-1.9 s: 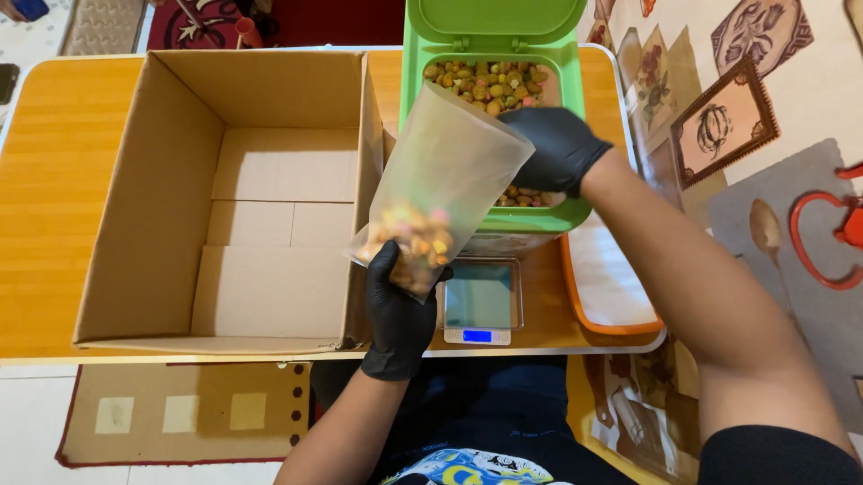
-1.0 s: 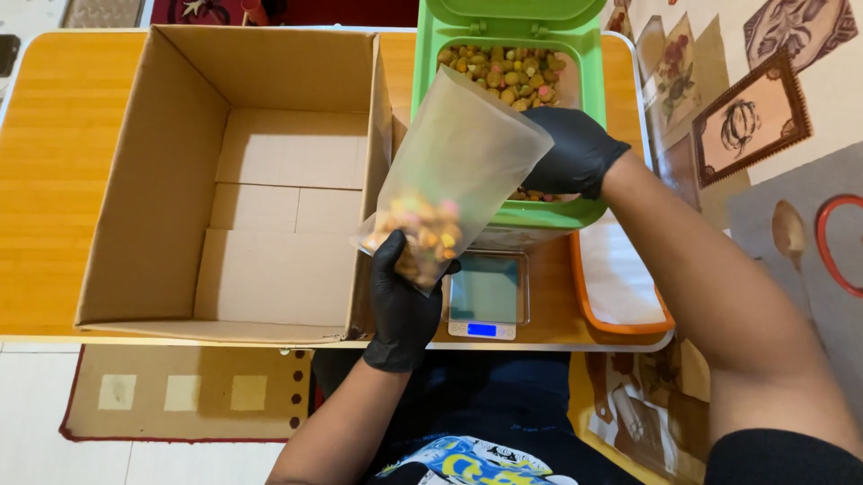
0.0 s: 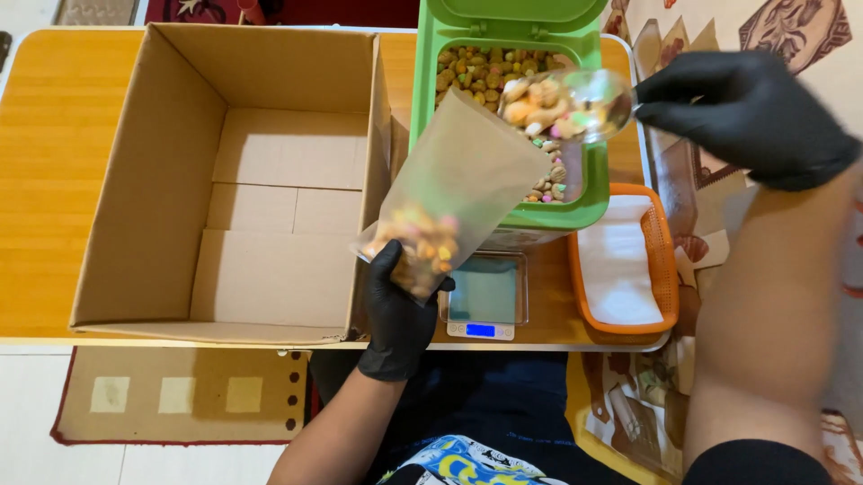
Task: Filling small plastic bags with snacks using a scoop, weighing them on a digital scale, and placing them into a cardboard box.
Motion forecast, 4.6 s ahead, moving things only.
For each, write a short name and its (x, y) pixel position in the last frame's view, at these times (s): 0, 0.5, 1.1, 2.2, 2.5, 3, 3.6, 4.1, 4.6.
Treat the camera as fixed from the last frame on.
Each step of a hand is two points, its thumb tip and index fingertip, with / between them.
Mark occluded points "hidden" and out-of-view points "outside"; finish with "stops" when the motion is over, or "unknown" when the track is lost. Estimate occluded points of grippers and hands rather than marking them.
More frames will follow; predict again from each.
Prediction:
translucent plastic snack bag: (453, 191) (470, 214) (488, 227) (436, 228) (440, 221) (443, 204) stops
metal scoop: (573, 105) (609, 138) (542, 204) (571, 97) (549, 104) (522, 112) (509, 130) (499, 138) (493, 133)
left hand: (394, 243)/(417, 238) (405, 254)/(427, 249) (432, 269)/(439, 244) (387, 268)/(420, 238) (390, 264)/(420, 234) (391, 251)/(417, 223) (393, 249)/(416, 226) stops
right hand: (641, 115)/(633, 99) (694, 128)/(676, 108) (619, 195)/(585, 176) (620, 85)/(628, 88) (568, 99)/(569, 110) (564, 104)/(563, 116) (531, 127)/(551, 141) (516, 150)/(532, 153) (515, 136)/(530, 149)

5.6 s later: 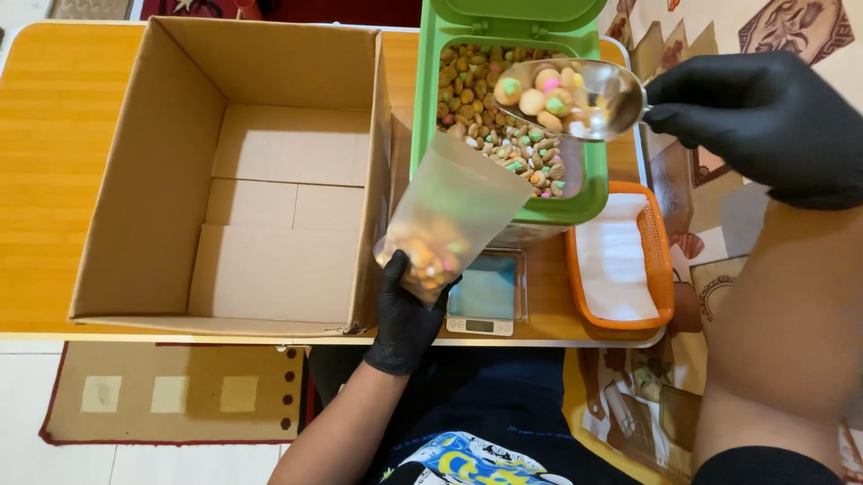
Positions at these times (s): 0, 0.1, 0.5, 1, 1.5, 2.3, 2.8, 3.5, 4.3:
translucent plastic snack bag: (452, 216) (452, 217) (467, 227) (491, 228) (469, 220) (511, 264) (509, 287) stops
metal scoop: (577, 100) (586, 106) (584, 157) (558, 188) (521, 144) (515, 160) stops
left hand: (403, 252)/(423, 235) (403, 252)/(422, 236) (417, 255)/(432, 238) (433, 258)/(456, 240) (418, 254)/(443, 232) (473, 284)/(468, 250) (450, 312)/(446, 290) (431, 318)/(431, 312) (439, 323)/(439, 326)
right hand: (651, 118)/(646, 108) (663, 122)/(655, 105) (668, 156)/(647, 141) (642, 184)/(620, 155) (576, 153)/(572, 155) (541, 255)/(546, 237) (531, 296)/(546, 269) (560, 329)/(572, 320) (548, 354)/(555, 346)

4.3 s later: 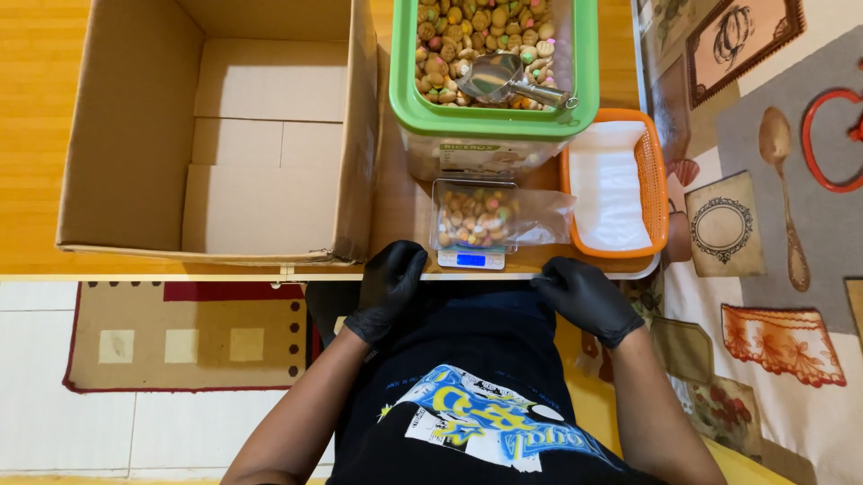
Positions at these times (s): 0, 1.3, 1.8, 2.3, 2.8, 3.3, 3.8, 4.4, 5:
translucent plastic snack bag: (502, 217) (502, 217) (502, 217) (500, 218) (522, 200) (456, 209) (462, 184) (446, 172) (434, 193)
left hand: (424, 250)/(423, 254) (425, 253)/(425, 256) (425, 254)/(424, 258) (424, 254)/(424, 256) (425, 229)/(430, 208) (401, 183)/(431, 173) (385, 168)/(410, 157) (387, 162)/(409, 151) (376, 166)/(411, 158)
right hand: (534, 280)/(542, 274) (534, 266)/(540, 265) (544, 261)/(539, 256) (540, 236)/(532, 244) (514, 220)/(517, 207) (588, 173)/(587, 148) (508, 117)/(493, 111) (515, 159)/(455, 127) (521, 61)/(558, 66)

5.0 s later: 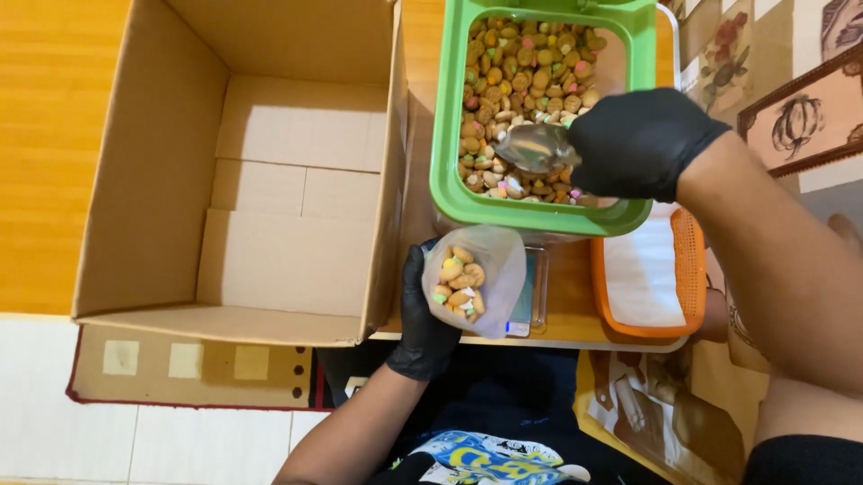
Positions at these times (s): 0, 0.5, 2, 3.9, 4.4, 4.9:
translucent plastic snack bag: (473, 279) (462, 273) (464, 261) (477, 251) (467, 256) (476, 265)
metal scoop: (537, 148) (534, 106) (505, 111) (622, 76) (520, 106) (504, 104)
left hand: (415, 250)/(451, 242) (419, 251)/(443, 233) (399, 232)/(441, 229) (424, 250)/(452, 234) (420, 256)/(448, 234) (427, 258)/(454, 239)
right hand: (581, 165)/(621, 174) (591, 115)/(603, 114) (548, 129)/(546, 114) (687, 97)/(714, 96) (567, 120)/(587, 124) (547, 127)/(578, 134)

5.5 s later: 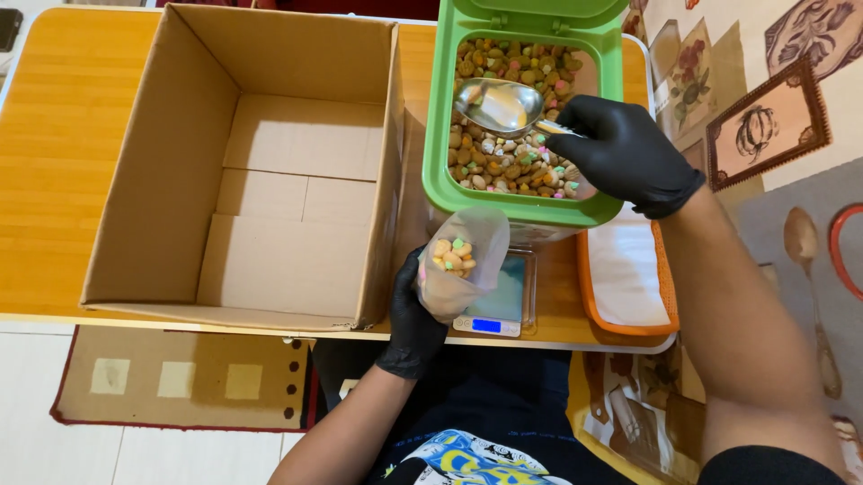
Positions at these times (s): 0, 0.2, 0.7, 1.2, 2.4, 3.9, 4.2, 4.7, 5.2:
translucent plastic snack bag: (461, 263) (463, 261) (472, 259) (476, 252) (469, 271) (479, 261) (478, 268) (485, 275) (526, 292)
metal scoop: (504, 108) (524, 107) (582, 194) (617, 151) (491, 125) (613, 158) (529, 151) (528, 163) (538, 164)
left hand: (412, 245)/(439, 238) (415, 257)/(440, 239) (419, 256)/(445, 240) (425, 253)/(448, 238) (419, 263)/(445, 249) (429, 259)/(452, 242) (430, 264)/(456, 247) (438, 257)/(461, 251) (466, 276)/(471, 244)
right hand: (551, 145)/(556, 133) (575, 142)/(582, 151) (685, 232)/(674, 206) (715, 196)/(722, 177) (531, 139)/(545, 144) (705, 200)/(706, 193) (571, 166)/(594, 174) (585, 189)/(583, 154) (563, 278)/(558, 250)

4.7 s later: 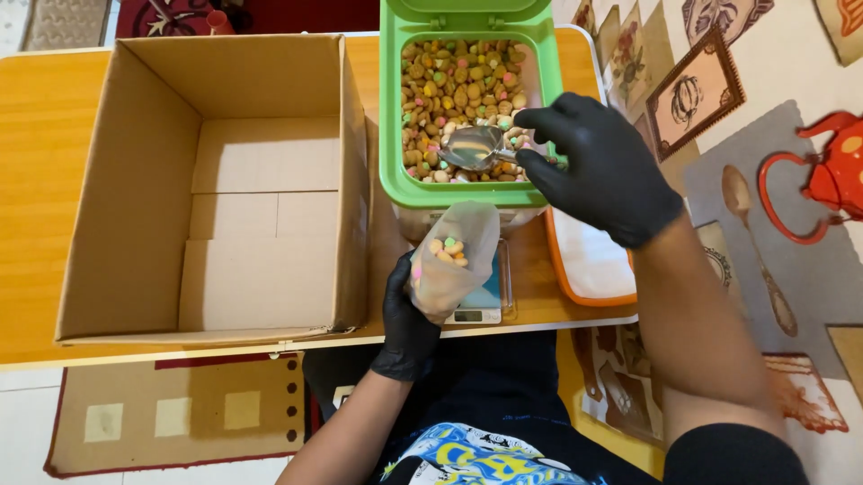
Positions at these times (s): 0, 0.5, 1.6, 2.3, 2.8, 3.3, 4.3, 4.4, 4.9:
translucent plastic snack bag: (453, 260) (488, 268) (503, 275) (503, 275) (503, 275) (503, 275) (488, 278) (486, 279) (503, 255)
left hand: (405, 249)/(428, 241) (433, 262)/(435, 232) (434, 305)/(420, 280) (432, 301)/(423, 282) (430, 300)/(423, 282) (430, 300)/(423, 284) (472, 325)/(443, 282) (497, 330)/(451, 266) (472, 303)/(453, 205)
right hand: (525, 162)/(518, 129) (516, 248)/(508, 222) (582, 263)/(597, 245) (619, 253)/(623, 241) (624, 255)/(624, 244) (619, 257)/(620, 246) (518, 259)/(518, 255) (511, 259)/(506, 253) (557, 259)/(543, 246)

